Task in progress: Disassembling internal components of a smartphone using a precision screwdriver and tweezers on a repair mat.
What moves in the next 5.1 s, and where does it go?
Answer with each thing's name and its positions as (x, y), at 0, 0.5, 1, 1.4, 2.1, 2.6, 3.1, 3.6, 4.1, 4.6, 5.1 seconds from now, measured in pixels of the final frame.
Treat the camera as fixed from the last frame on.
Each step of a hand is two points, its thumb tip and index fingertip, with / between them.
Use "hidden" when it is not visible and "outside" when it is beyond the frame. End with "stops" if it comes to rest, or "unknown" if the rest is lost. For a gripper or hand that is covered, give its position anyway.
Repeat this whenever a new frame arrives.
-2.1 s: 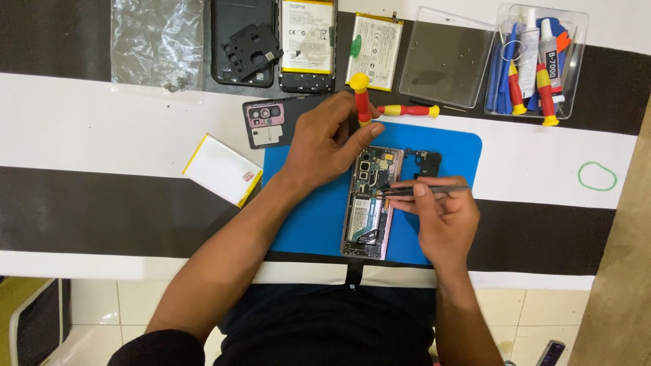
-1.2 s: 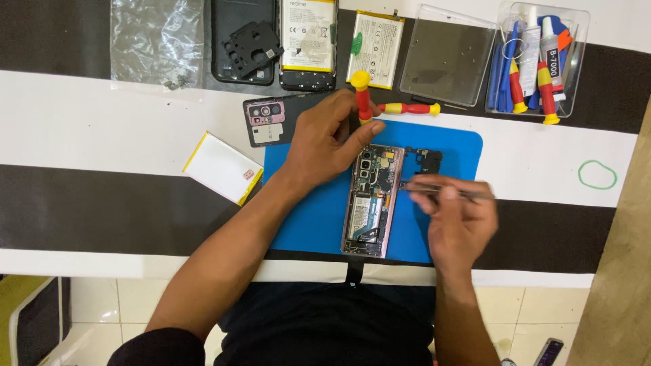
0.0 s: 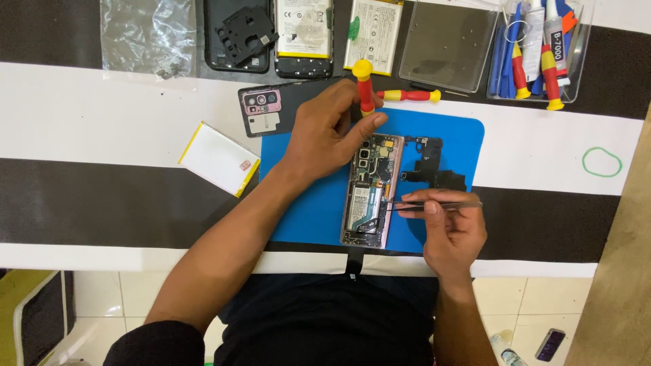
metal tweezers: (435, 205) (433, 189) (441, 188) (428, 231) (426, 214) (422, 216) (469, 196) (481, 178) (482, 178) (483, 174) (490, 169)
right hand: (434, 202)/(434, 196) (432, 184)/(426, 179) (444, 182)/(436, 179) (423, 228)/(428, 222) (427, 208)/(422, 203) (418, 212)/(416, 207) (471, 189)/(465, 187) (485, 168)/(482, 168) (486, 168)/(481, 167) (487, 163)/(482, 163) (493, 157)/(492, 157)

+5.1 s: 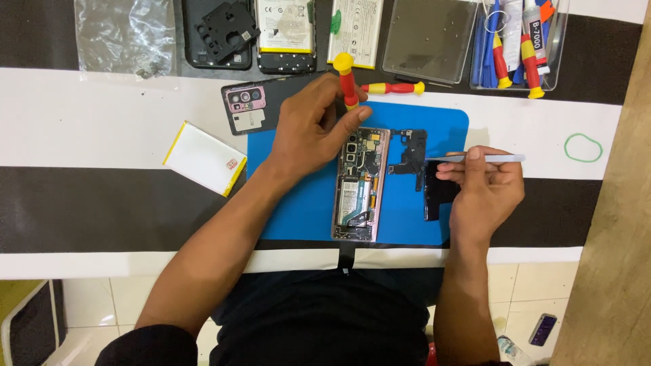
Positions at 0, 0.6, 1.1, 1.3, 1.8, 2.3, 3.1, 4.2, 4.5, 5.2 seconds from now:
metal tweezers: (475, 159) (457, 172) (462, 164) (462, 162) (456, 158) (449, 162) (455, 177) (405, 213) (425, 194) (419, 213)
right hand: (477, 147)/(476, 147) (453, 164)/(458, 162) (464, 152)/(462, 152) (464, 150)/(461, 151) (457, 145)/(453, 145) (447, 152)/(444, 150) (458, 168)/(453, 165) (397, 199)/(405, 202) (422, 183)/(420, 186) (414, 203)/(412, 207)

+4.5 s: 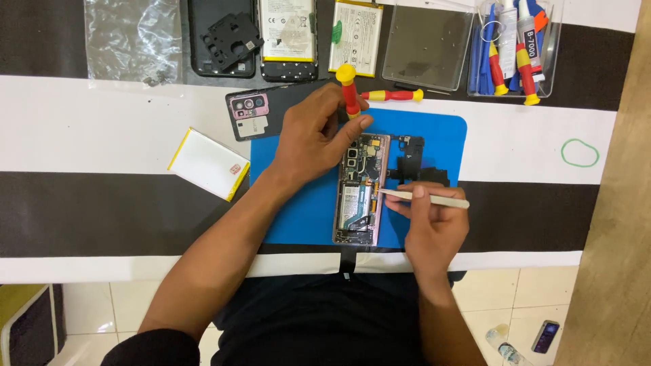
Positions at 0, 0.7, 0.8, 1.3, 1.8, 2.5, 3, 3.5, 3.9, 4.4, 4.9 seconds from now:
red and yellow precision screwdriver: (350, 95) (350, 95) (349, 96) (351, 96) (350, 95) (349, 95) (350, 95) (350, 96) (400, 175) (372, 180) (373, 183)
metal tweezers: (425, 198) (420, 216) (422, 218) (419, 233) (411, 247) (416, 227) (411, 245) (415, 223) stops
left hand: (370, 115)/(362, 107) (369, 115)/(362, 107) (368, 116)/(362, 107) (367, 120)/(364, 110) (368, 119)/(364, 110) (370, 116)/(363, 106) (367, 120)/(362, 110) (373, 116)/(362, 106) (402, 197)/(393, 180) (385, 201)/(382, 191) (383, 203)/(384, 191)
right hand: (423, 188)/(420, 191) (414, 207)/(413, 211) (418, 208)/(417, 211) (411, 226)/(414, 224) (399, 240)/(405, 237) (420, 219)/(415, 222) (400, 238)/(407, 234) (418, 213)/(414, 218) (419, 219)/(416, 223) stops

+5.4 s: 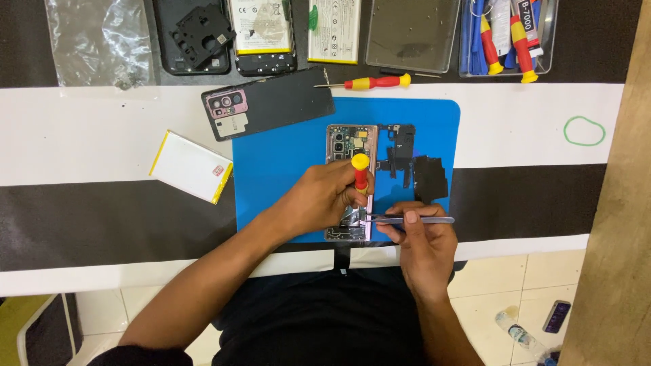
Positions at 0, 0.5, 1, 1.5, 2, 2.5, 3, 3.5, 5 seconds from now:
red and yellow precision screwdriver: (361, 180) (361, 181) (337, 164) (353, 169) stops
metal tweezers: (412, 220) (410, 225) (424, 208) (412, 215) (401, 223) (403, 219) (392, 218) (411, 196) (382, 218)
left hand: (373, 202)/(371, 189) (372, 203)/(370, 191) (356, 182)/(355, 175) (366, 178)/(368, 171) (366, 176)/(371, 166) (367, 172)/(371, 164) stops
right hand: (415, 214)/(412, 216) (409, 223)/(408, 224) (421, 204)/(422, 207) (404, 204)/(407, 205) (393, 208)/(397, 213) (396, 204)/(396, 211) (385, 199)/(389, 216) (408, 186)/(406, 198) (376, 224)/(363, 221)

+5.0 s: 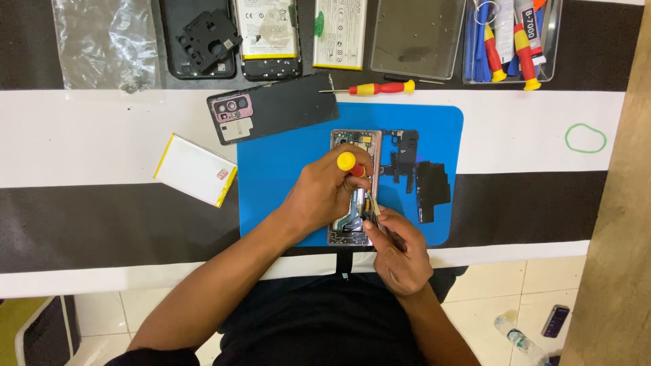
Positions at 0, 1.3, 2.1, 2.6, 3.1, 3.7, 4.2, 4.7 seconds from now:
metal tweezers: (384, 223) (394, 221) (413, 171) (406, 149) (399, 147) (390, 147) (392, 142) (391, 136)
right hand: (378, 229)/(365, 226) (392, 232)/(383, 225) (410, 171)/(426, 160) (404, 153)/(411, 137) (393, 156)/(399, 140) (382, 154)/(386, 157) (388, 143)/(379, 168) (387, 140)/(375, 164)

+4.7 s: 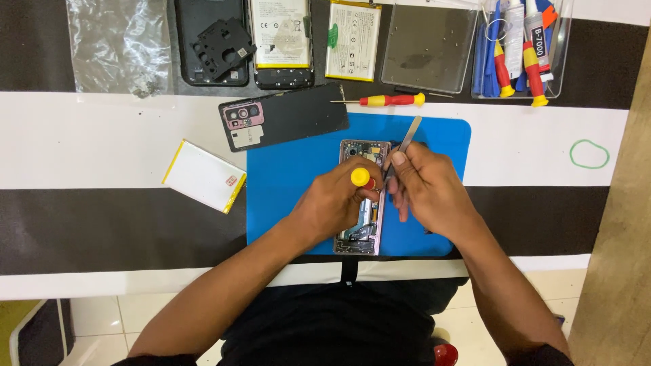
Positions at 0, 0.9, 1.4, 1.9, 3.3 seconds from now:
red and yellow precision screwdriver: (368, 183) (364, 180) (347, 176) (317, 195) (316, 206)
metal tweezers: (402, 148) (425, 176) (445, 210) (411, 233) (415, 249)
left hand: (372, 187)/(384, 179) (373, 185)/(379, 184) (367, 189)/(369, 179) (341, 209)/(341, 199) (337, 219)/(336, 205)
right hand: (397, 152)/(385, 175) (424, 179)/(403, 180) (442, 213)/(431, 206) (408, 233)/(404, 230) (397, 251)/(397, 241)

